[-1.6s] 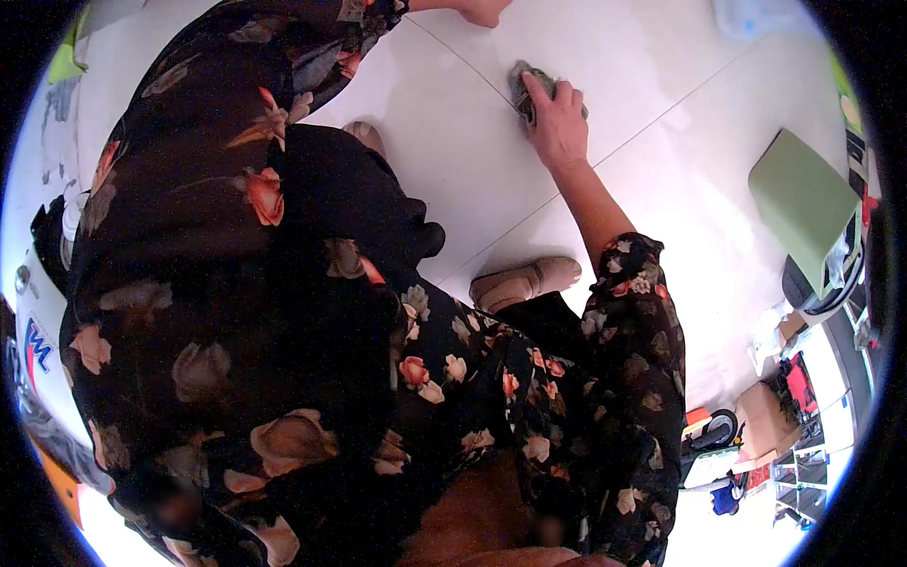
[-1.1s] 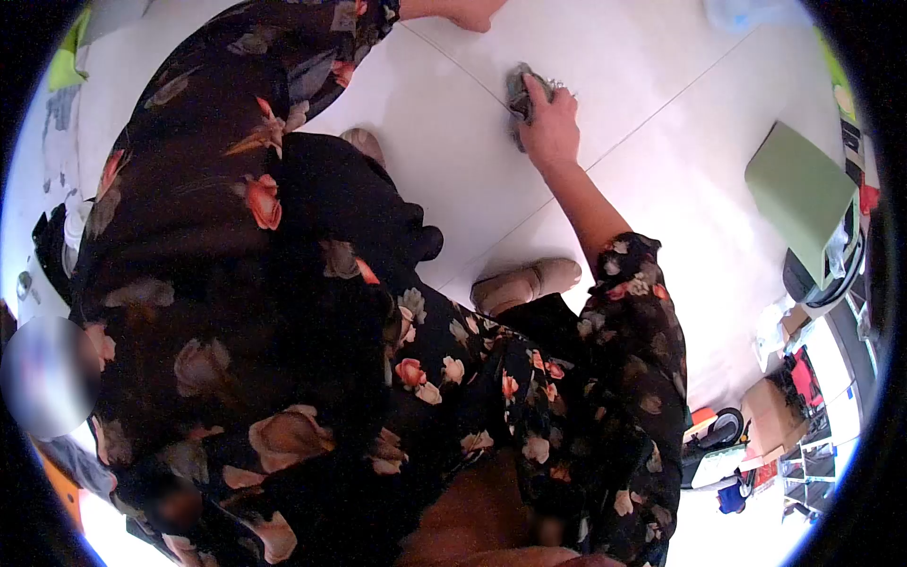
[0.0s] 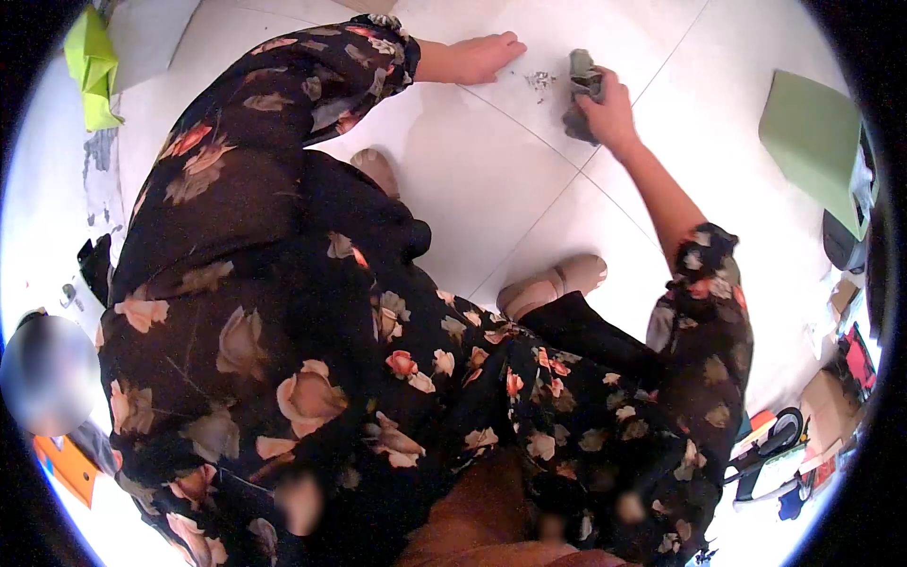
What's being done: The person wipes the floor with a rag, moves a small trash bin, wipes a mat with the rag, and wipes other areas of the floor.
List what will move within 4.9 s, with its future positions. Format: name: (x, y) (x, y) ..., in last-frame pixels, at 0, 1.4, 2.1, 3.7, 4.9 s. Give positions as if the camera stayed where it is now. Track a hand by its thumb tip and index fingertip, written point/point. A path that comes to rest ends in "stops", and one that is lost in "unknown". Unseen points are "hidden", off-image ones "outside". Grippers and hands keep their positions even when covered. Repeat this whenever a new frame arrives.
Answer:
gray-green rag: (581, 96) (651, 151) stops
small green trash bin: (816, 146) (829, 147) (779, 80) hidden (795, 124)
left hand: (493, 74)/(526, 51) (525, 92)/(531, 90) (651, 58)/(647, 56) unknown

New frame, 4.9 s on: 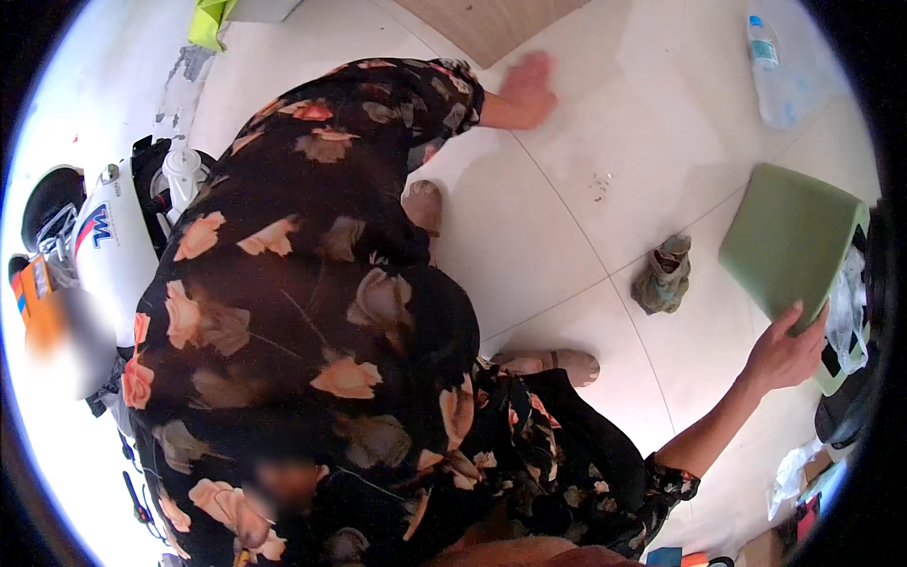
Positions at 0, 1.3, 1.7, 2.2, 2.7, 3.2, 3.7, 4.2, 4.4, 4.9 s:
small green trash bin: (796, 258) (782, 210) (780, 206) (776, 211) (785, 210) (787, 206) (784, 226) (767, 222) stops
left hand: (559, 102)/(553, 64) (563, 166)/(591, 154) (555, 178)/(582, 143) (568, 182)/(603, 161) (589, 170)/(596, 166) (585, 171)/(586, 167) (845, 205)/(844, 205) (667, 154)/(668, 142) (587, 154)/(589, 144) (576, 160)/(576, 155)
right hand: (804, 299)/(826, 297) (800, 252)/(820, 247) (801, 247)/(821, 245) (799, 250)/(820, 249) (804, 247)/(826, 245) (782, 239)/(814, 237) (794, 258)/(805, 254) (797, 255)/(808, 251) (796, 256)/(808, 253) (802, 273)/(814, 266)

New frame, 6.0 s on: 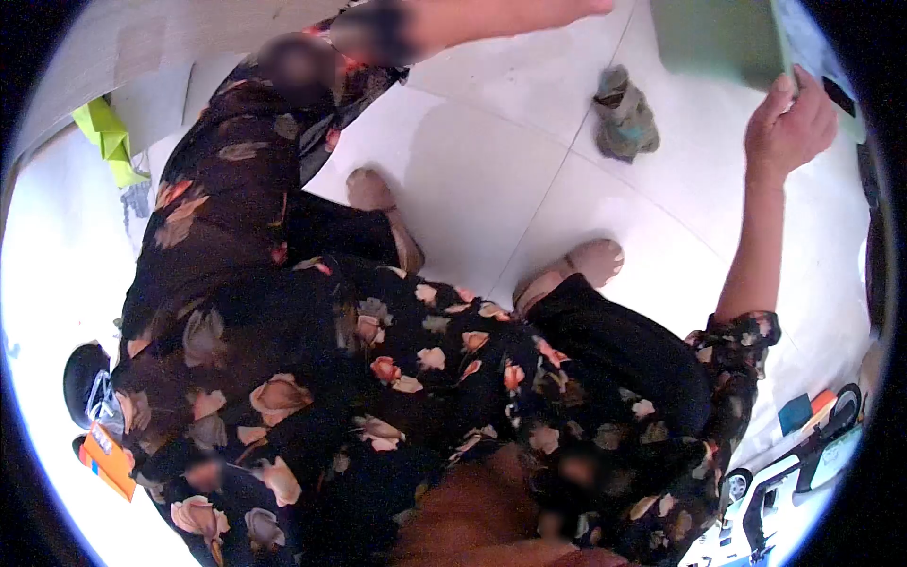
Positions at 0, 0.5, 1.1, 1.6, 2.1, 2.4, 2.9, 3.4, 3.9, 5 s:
gray-green rag: (624, 116) (624, 116) (624, 116) (629, 131) (575, 37) (525, 96) (576, 168) (682, 191) (729, 132) (769, 198)
small green trash bin: (740, 45) (738, 56) (729, 40) (766, 114) stops
right hand: (772, 68)/(785, 62) (764, 91)/(780, 82) (780, 83)/(795, 73) (624, 168)/(631, 124) (579, 52)/(578, 11) (525, 121)/(506, 86) (594, 187)/(575, 172) (687, 209)/(686, 178) (754, 135)/(757, 111) (816, 214)/(827, 207)

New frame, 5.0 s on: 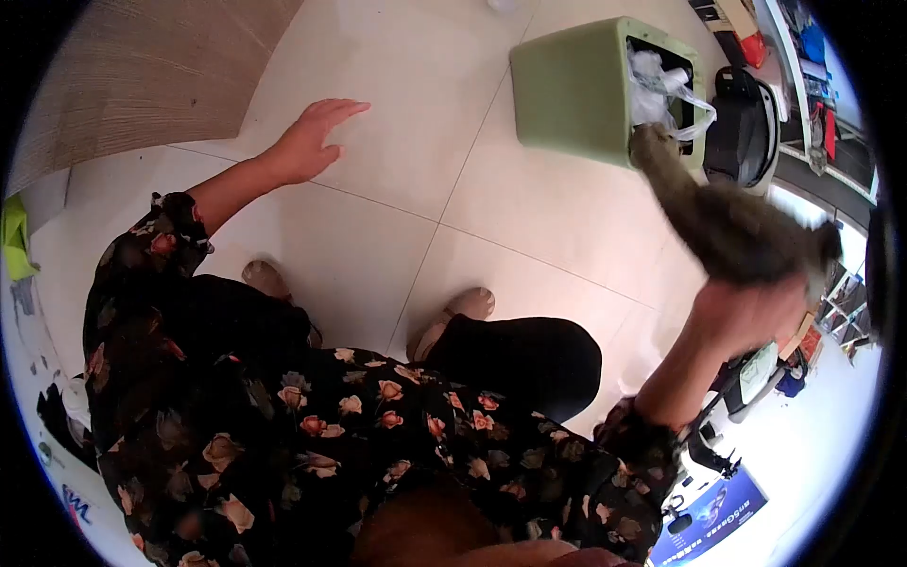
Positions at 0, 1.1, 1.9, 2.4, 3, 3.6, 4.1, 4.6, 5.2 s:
gray-green rag: (740, 230) (354, 191) (366, 172) (436, 62) (486, 87) (561, 70) (658, 103) (657, 121) (657, 118)
left hand: (344, 135)/(360, 112) (361, 91)/(407, 65) (264, 180)/(287, 139) (406, 24)/(415, 29) (563, 73)/(554, 85) (626, 39)/(614, 46) (677, 65)/(656, 57) (662, 125)/(648, 113) (659, 118)/(648, 114)
right hand: (789, 242)/(800, 228) (323, 247)/(324, 221) (358, 192)/(375, 166) (442, 93)/(472, 78) (441, 119)/(457, 119) (523, 132)/(509, 119) (643, 154)/(639, 158) (644, 180)/(647, 177) (540, 211)/(534, 202)

